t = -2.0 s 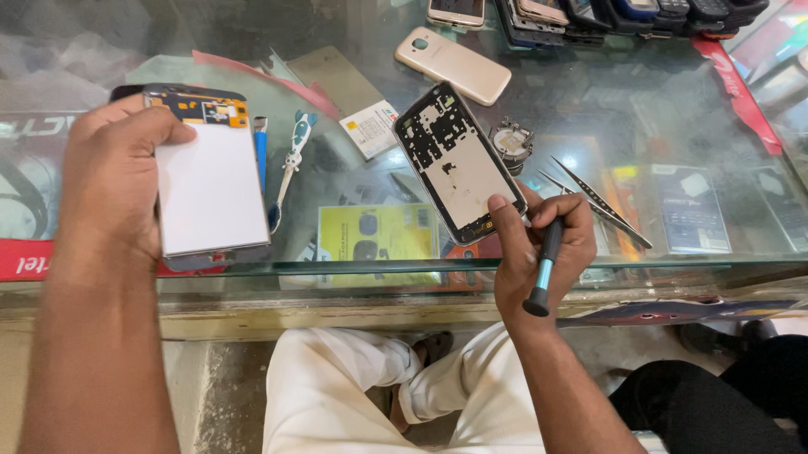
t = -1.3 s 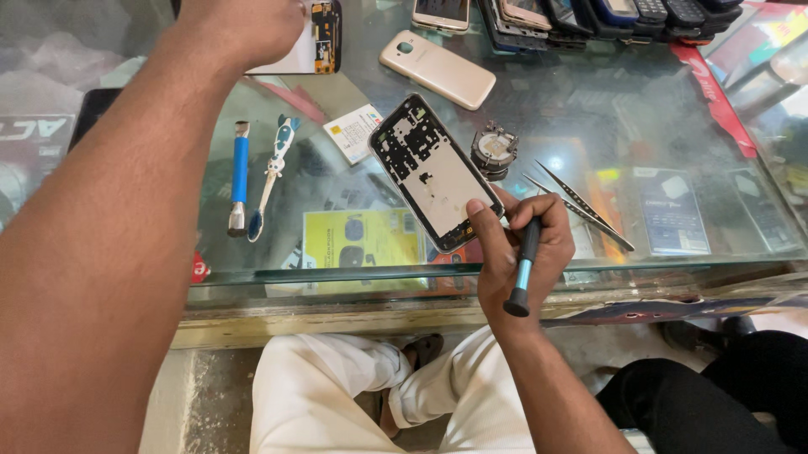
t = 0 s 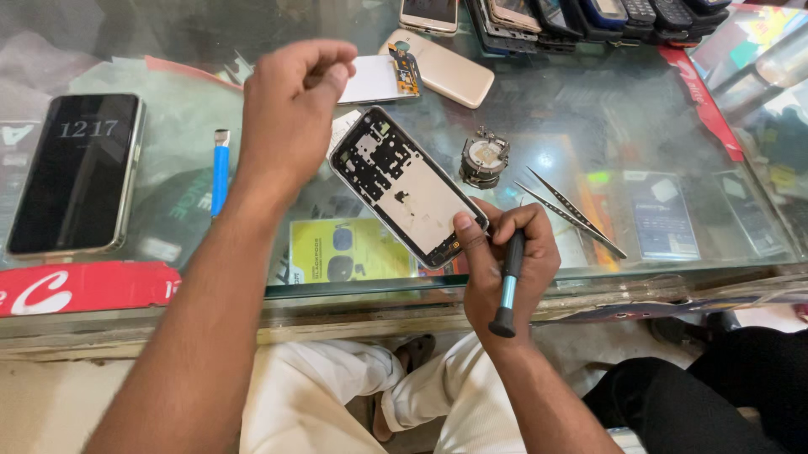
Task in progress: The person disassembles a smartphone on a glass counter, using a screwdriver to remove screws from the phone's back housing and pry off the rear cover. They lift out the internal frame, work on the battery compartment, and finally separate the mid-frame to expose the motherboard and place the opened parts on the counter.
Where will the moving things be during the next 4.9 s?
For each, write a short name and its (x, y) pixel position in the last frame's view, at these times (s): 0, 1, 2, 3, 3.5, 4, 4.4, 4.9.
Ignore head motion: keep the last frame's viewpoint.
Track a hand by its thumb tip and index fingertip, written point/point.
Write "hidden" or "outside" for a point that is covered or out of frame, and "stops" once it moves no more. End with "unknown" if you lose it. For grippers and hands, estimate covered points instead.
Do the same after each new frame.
opened smartphone body with white housing: (408, 187) (410, 184) (401, 148) (415, 139) (413, 143) (392, 155) (382, 157) (399, 154)
black and teal precision screwdriver: (511, 276) (561, 208) (501, 189) (502, 170) (488, 155) (465, 194) (483, 212) (494, 190)
left hand: (337, 68)/(347, 52) (337, 156)/(344, 137) (399, 211)/(406, 165) (400, 230)/(361, 142) (386, 216)/(348, 163) (364, 166)/(371, 136) (348, 143)/(366, 148) (358, 122)/(370, 156)
right hand: (465, 216)/(498, 238) (488, 206)/(516, 201) (443, 169)/(470, 182) (444, 159)/(470, 167) (435, 154)/(459, 156) (410, 178)/(444, 175) (411, 212)/(447, 195) (424, 205)/(461, 183)

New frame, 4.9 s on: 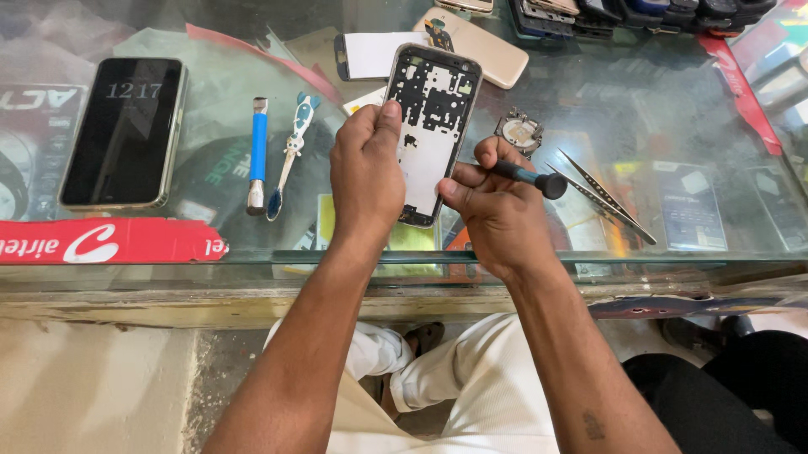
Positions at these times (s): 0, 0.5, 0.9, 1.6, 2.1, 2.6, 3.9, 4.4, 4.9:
opened smartphone body with white housing: (427, 134) (437, 110) (446, 110) (420, 113) (418, 120) (429, 132) (446, 139) (452, 141) (455, 156)
black and teal precision screwdriver: (520, 174) (530, 168) (518, 161) (489, 171) (515, 200) (512, 199) (515, 211) (525, 214) (538, 215)
left hand: (388, 99)/(397, 136) (410, 196)/(395, 117) (402, 191)/(352, 134) (372, 176)/(329, 127) (398, 186)/(400, 134) (422, 196)/(417, 166) (432, 181)/(411, 176) (437, 185)/(416, 180) (454, 208)/(431, 190)
right hand: (448, 186)/(487, 166) (468, 152)/(503, 155) (464, 149)/(488, 153) (437, 143)/(470, 156) (475, 176)/(487, 159) (470, 172)/(475, 144) (471, 180)/(467, 173) (484, 178)/(475, 179) (488, 174)/(489, 184)

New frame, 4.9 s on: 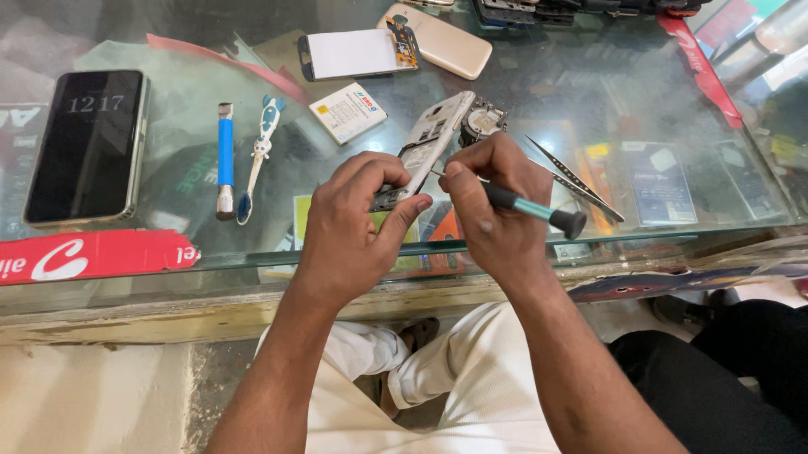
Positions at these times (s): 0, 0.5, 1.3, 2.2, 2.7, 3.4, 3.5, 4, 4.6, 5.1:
opened smartphone body with white housing: (425, 149) (430, 152) (415, 165) (419, 172) (414, 168) (403, 180) (403, 180) (417, 160) (392, 183) (422, 155)
black and teal precision screwdriver: (511, 201) (525, 212) (461, 222) (477, 262) (466, 260) (505, 202) (506, 186) (534, 218) (498, 206) (528, 274)
left hand: (429, 200)/(405, 184) (399, 169)/(388, 172) (399, 212)/(394, 193) (409, 216)/(395, 203) (399, 211)/(386, 200) (440, 247)/(412, 223) (441, 246)/(413, 224) (414, 226)/(406, 192) (384, 264)/(384, 219) (420, 214)/(417, 180)
right hand: (460, 164)/(463, 174) (480, 183)/(485, 176) (425, 205)/(427, 181) (436, 225)/(458, 218) (422, 215)/(432, 212) (447, 192)/(451, 198) (452, 186)/(455, 199) (487, 196)/(470, 191) (437, 195)/(450, 173) (495, 237)/(510, 225)

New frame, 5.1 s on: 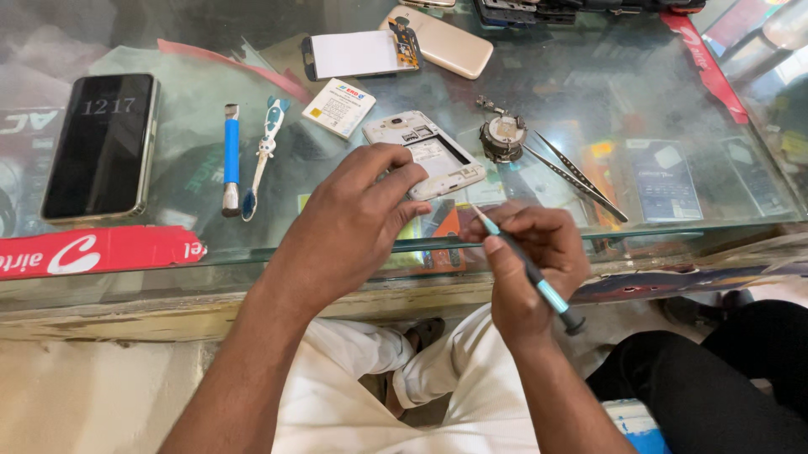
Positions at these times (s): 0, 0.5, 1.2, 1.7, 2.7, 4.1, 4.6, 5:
opened smartphone body with white housing: (424, 154) (434, 152) (438, 153) (418, 158) (389, 179) (377, 206) (390, 182) (394, 182)
black and teal precision screwdriver: (530, 271) (509, 264) (499, 261) (509, 263) (469, 250) (429, 188) (433, 198) (452, 188)
left hand: (422, 212)/(419, 178) (429, 178)/(421, 153) (438, 178)/(428, 156) (435, 216)/(425, 183) (418, 243)/(394, 209) (328, 193)/(327, 180) (344, 179)/(332, 183) (338, 174)/(330, 169)
right hand: (497, 235)/(512, 223) (479, 227)/(499, 213) (465, 225)/(486, 211) (469, 229)/(481, 226) (432, 227)/(430, 206) (400, 181)/(408, 166) (400, 193)/(410, 177) (416, 179)/(426, 169)

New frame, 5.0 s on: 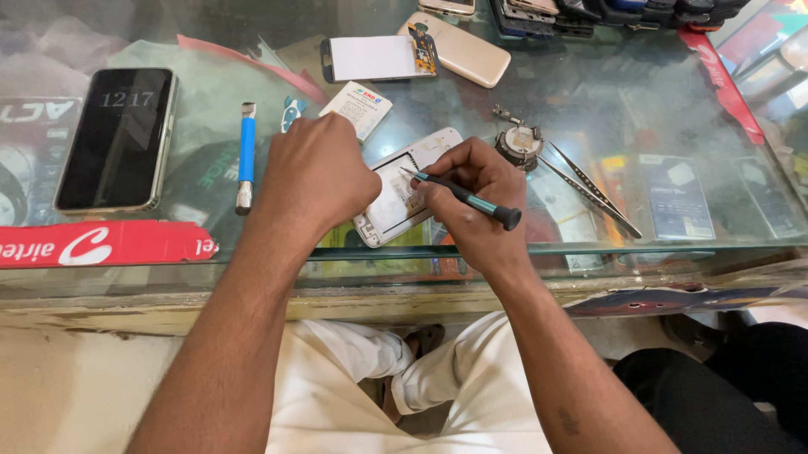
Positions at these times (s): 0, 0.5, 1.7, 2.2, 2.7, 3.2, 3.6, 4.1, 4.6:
opened smartphone body with white housing: (404, 187) (398, 180) (411, 186) (415, 184) (415, 175) (421, 162) (440, 178) (442, 178) (445, 170)
black and teal precision screwdriver: (462, 195) (451, 197) (435, 224) (528, 215) (451, 259) (520, 261) (507, 246) (514, 235) (523, 229)
left hand: (349, 177)/(341, 171) (351, 164)/(341, 155) (368, 173)/(352, 156) (377, 189)/(356, 192) (385, 181)/(376, 162) (389, 141)/(384, 125) (451, 189)/(418, 90) (446, 182)/(426, 91) (448, 164)/(423, 86)
right hand: (427, 185)/(437, 175) (415, 190)/(428, 181) (403, 206)/(402, 191) (489, 167)/(485, 156) (397, 247)/(423, 221) (456, 239)/(476, 225) (447, 240)/(453, 205) (469, 222)/(457, 186) (481, 204)/(459, 172)

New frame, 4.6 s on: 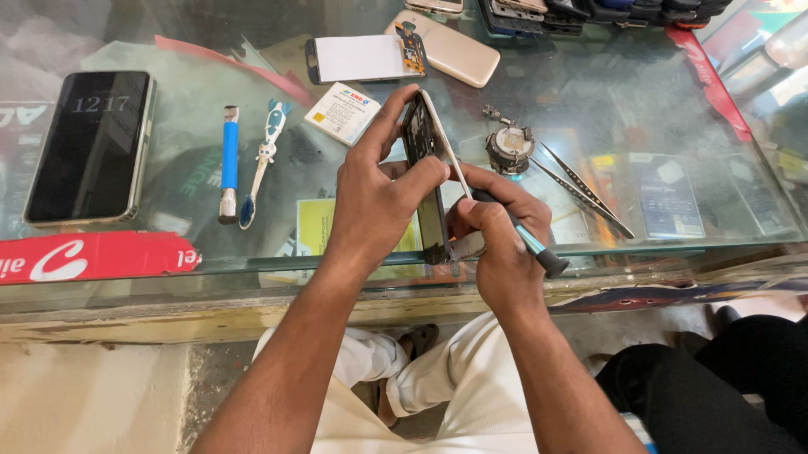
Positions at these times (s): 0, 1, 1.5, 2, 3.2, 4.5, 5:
opened smartphone body with white housing: (436, 172) (370, 146) (314, 158) (293, 157) (390, 163) (379, 158) (382, 157)
black and teal precision screwdriver: (515, 230) (607, 218) (441, 198) (441, 193) (492, 195) (453, 287) (457, 280)
left hand: (439, 166)/(412, 87) (350, 124)/(352, 68) (263, 149)/(295, 79) (237, 153)/(273, 83) (390, 172)/(340, 73) (357, 143)/(346, 72) (355, 147)/(340, 72)
right hand: (473, 205)/(450, 173) (582, 178)/(583, 164) (430, 184)/(458, 163) (422, 176)/(445, 165) (408, 179)/(457, 177) (421, 230)/(458, 242) (434, 216)/(469, 222)

